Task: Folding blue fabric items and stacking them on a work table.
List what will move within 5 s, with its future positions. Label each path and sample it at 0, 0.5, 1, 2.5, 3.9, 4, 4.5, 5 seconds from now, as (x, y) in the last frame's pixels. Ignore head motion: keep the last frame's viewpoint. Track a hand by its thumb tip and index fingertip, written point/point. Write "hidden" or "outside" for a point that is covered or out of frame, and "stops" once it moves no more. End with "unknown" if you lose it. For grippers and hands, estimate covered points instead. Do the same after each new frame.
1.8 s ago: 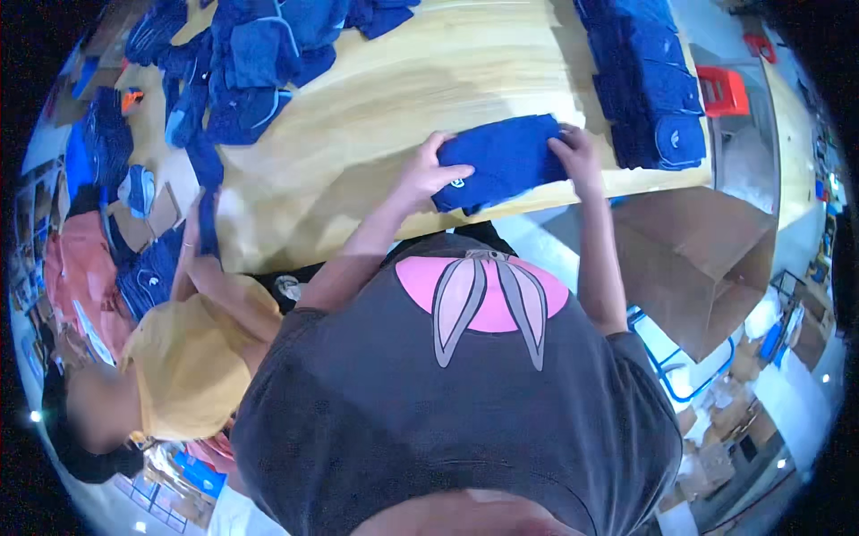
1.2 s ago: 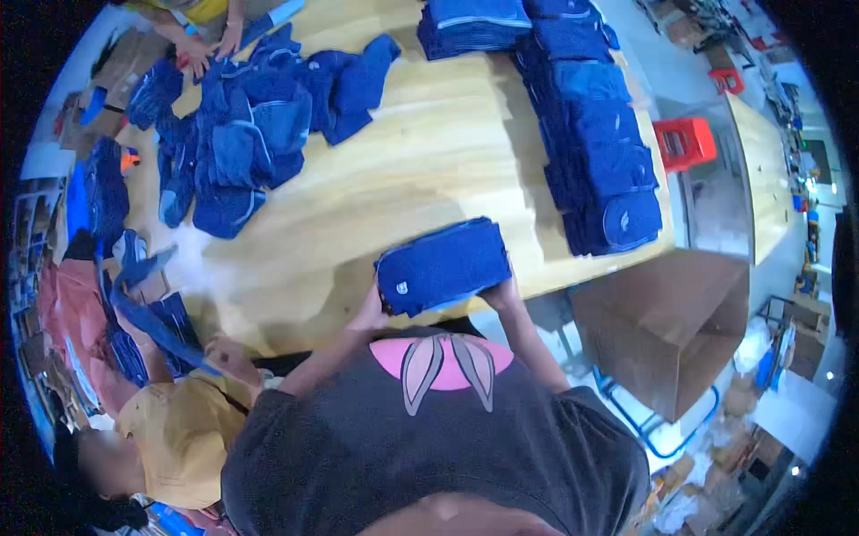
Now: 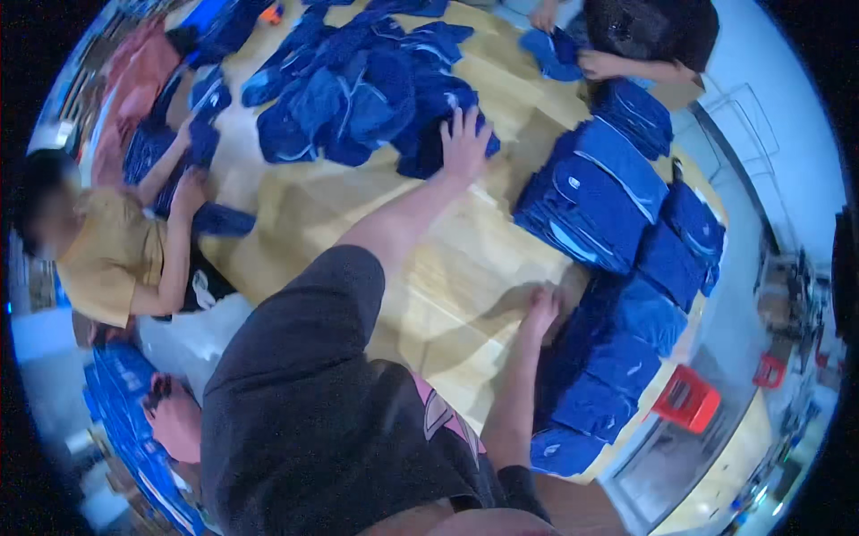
blue fabric piece: hidden hidden (381, 129) (349, 269) (338, 297) (338, 298) (331, 289) (331, 289)
blue fabric piece: hidden hidden hidden (439, 273) (421, 281) (421, 281) (426, 279) (411, 341)
left hand: (484, 146)/(484, 125) (405, 147)/(403, 136) (374, 152)/(377, 142) (312, 252)/(322, 241) (301, 289)/(312, 266) (302, 291)/(313, 269) (368, 293)/(372, 281) (430, 315)/(435, 313)
right hand: (545, 285)/(546, 278) (481, 314)/(480, 306) (448, 327)/(446, 322) (403, 304)/(418, 292) (392, 328)/(392, 306) (390, 323)/(392, 303) (443, 308)/(457, 298) (410, 376)/(415, 362)

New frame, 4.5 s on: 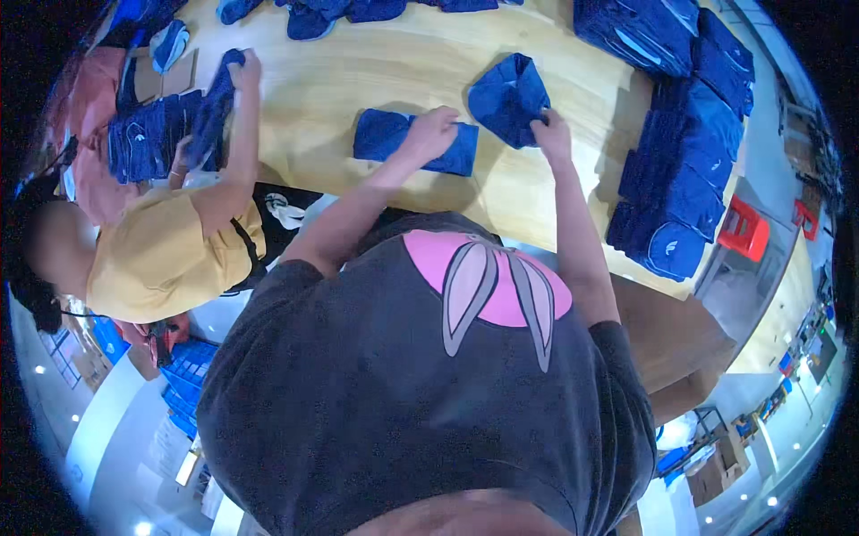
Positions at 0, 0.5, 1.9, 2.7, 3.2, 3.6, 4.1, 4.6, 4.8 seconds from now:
blue fabric piece: (509, 99) (525, 153) (414, 144) (398, 141) (398, 141) (398, 141) (398, 141) hidden hidden
blue fabric piece with white logo: hidden hidden hidden outside outside (455, 85) (410, 117) (420, 144) (408, 149)
left hand: (456, 125)/(453, 116) (532, 126)/(530, 128) (382, 142)/(377, 137) (393, 14)/(394, 6) (447, 53)/(454, 47) (440, 106)/(444, 105) (377, 101)/(387, 96) (361, 130)/(359, 121) (411, 51)/(408, 31)
right hand: (529, 127)/(538, 116) (522, 201)/(519, 187) (490, 171)/(494, 165) (490, 173)/(490, 180) (515, 127)/(510, 123) (483, 109)/(483, 102) (469, 119)/(468, 109) (489, 149)/(492, 153) (500, 147)/(500, 153)

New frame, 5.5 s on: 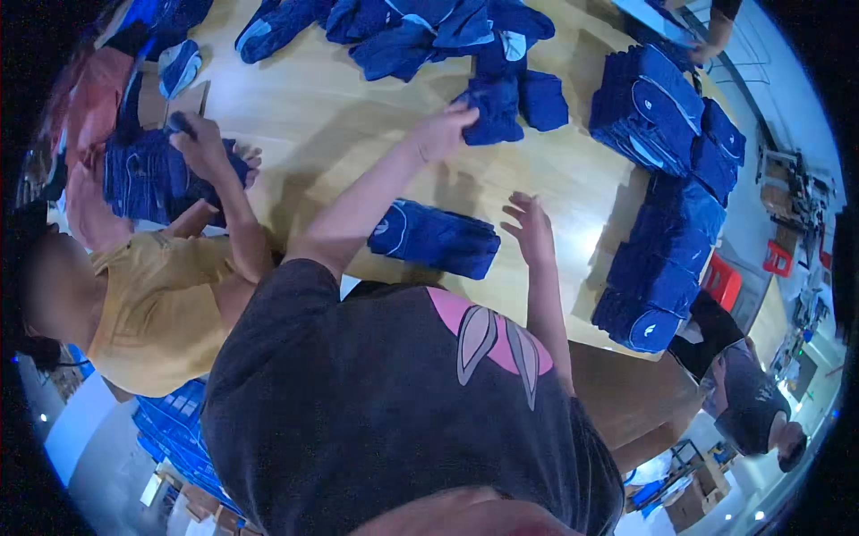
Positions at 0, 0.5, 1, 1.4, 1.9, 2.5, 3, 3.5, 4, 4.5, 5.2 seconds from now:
blue fabric piece with white logo: (491, 110) (479, 210) (441, 238) (430, 251) (436, 234) (441, 233) (434, 241) (437, 232) (459, 241) (432, 238) (437, 242)
left hand: (474, 115)/(487, 111) (422, 179)/(434, 181) (402, 212)/(412, 197) (368, 235)/(371, 214) (384, 241)/(380, 213) (375, 238)/(381, 223) (387, 243)/(391, 235) (434, 233)/(443, 225) (434, 242)/(444, 230) (395, 206)/(398, 193) (367, 222)/(363, 212)
right hand: (533, 200)/(517, 195) (484, 213)/(488, 197) (497, 272)/(492, 262) (501, 263)/(492, 249) (487, 262)/(499, 240) (504, 262)/(503, 234) (486, 272)/(491, 256) (443, 258)/(447, 250) (549, 275)/(545, 268) (435, 237)/(440, 232) (491, 199)/(494, 191)

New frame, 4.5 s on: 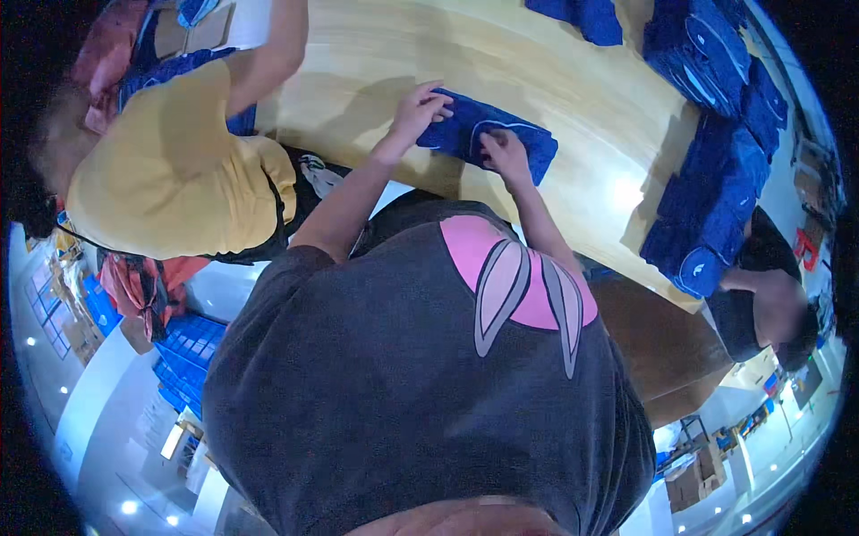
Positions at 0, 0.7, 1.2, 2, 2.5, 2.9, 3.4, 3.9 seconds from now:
blue fabric piece with white logo: (597, 21) (597, 21) (589, 9) (558, 15) (567, 110) (544, 96) (593, 110) (577, 105)
left hand: (442, 101)/(445, 90) (409, 120)/(405, 111) (491, 68)/(495, 59) (476, 85)/(484, 82) (551, 95)/(560, 95) (517, 83)/(523, 80) (527, 87)/(522, 86) (485, 40)/(481, 47)
right hand: (485, 136)/(489, 135) (545, 104)/(546, 100) (621, 28)/(615, 21) (578, 17)/(579, 14) (598, 93)/(596, 93) (582, 119)/(569, 113) (634, 128)/(615, 111) (628, 150)/(616, 129)

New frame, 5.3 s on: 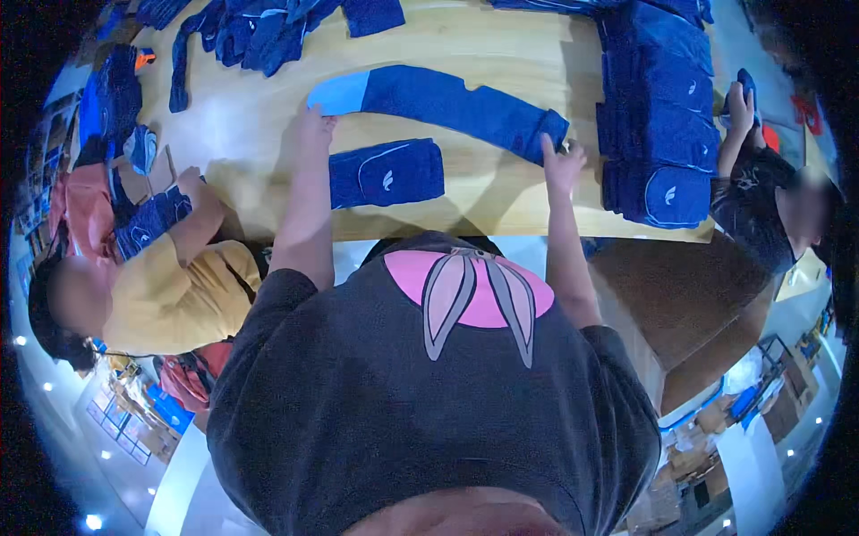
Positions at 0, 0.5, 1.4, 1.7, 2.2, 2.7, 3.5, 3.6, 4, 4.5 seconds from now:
blue fabric piece with white logo: (443, 105) (503, 121) (502, 121) (483, 116) (516, 128) (445, 97) (476, 105) (468, 99) (368, 167) (372, 183)
left hand: (326, 97)/(326, 89) (450, 87)/(450, 81) (414, 96)/(406, 94) (496, 139)/(495, 126) (509, 133)/(501, 122) (357, 72)/(360, 67) (431, 91)/(416, 79) (425, 87)/(414, 78) (316, 179)/(310, 163) (325, 193)/(315, 181)
right hand: (549, 140)/(567, 144) (589, 161)/(590, 167) (589, 153)/(582, 147) (559, 138)/(561, 142) (613, 173)/(609, 171) (483, 91)/(478, 93) (522, 125)/(525, 126) (514, 120)/(514, 118) (459, 149)/(457, 145) (420, 56)/(418, 43)

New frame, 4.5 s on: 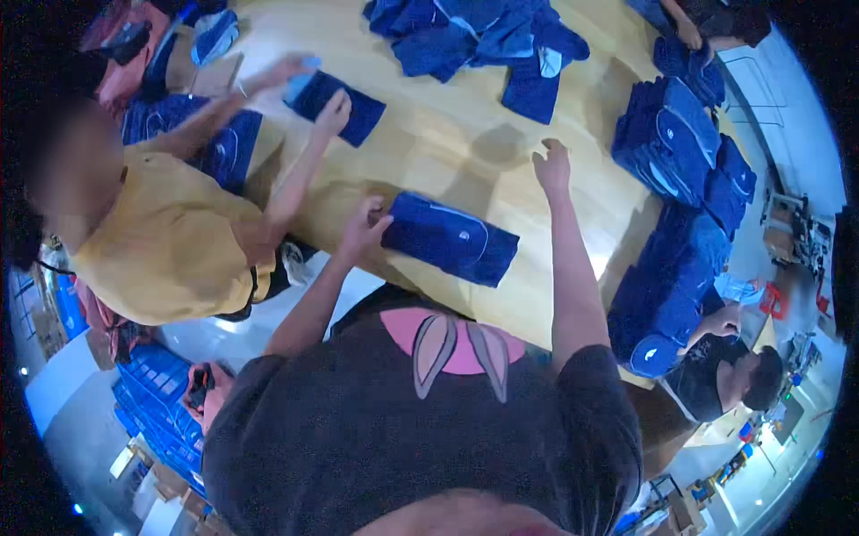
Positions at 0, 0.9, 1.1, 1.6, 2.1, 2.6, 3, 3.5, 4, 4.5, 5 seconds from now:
blue fabric piece with white logo: (533, 88) (601, 143) (576, 204) (449, 238) (461, 243) stops
blue fabric piece with white logo: hidden hidden hidden hidden hidden (553, 82) (558, 222) (527, 233) (555, 231) (544, 203) (605, 247)
left hand: (386, 219)/(381, 200) (484, 158)/(517, 175) (490, 185)/(535, 216) (398, 220)/(404, 189) (456, 103)/(454, 79) (556, 99)/(561, 93) (532, 213)/(532, 220) (520, 184)/(527, 187) (501, 184)/(503, 173) (520, 187)/(526, 174) (593, 215)/(597, 202)
right hand: (536, 156)/(541, 144) (667, 139)/(654, 100) (671, 218)/(664, 176) (522, 266)/(519, 256) (470, 252)/(464, 251) (537, 258)/(531, 250) (571, 213)/(579, 202) (531, 302)/(523, 292) (574, 298)/(570, 293) (555, 226)/(557, 213) (624, 279)/(629, 266)

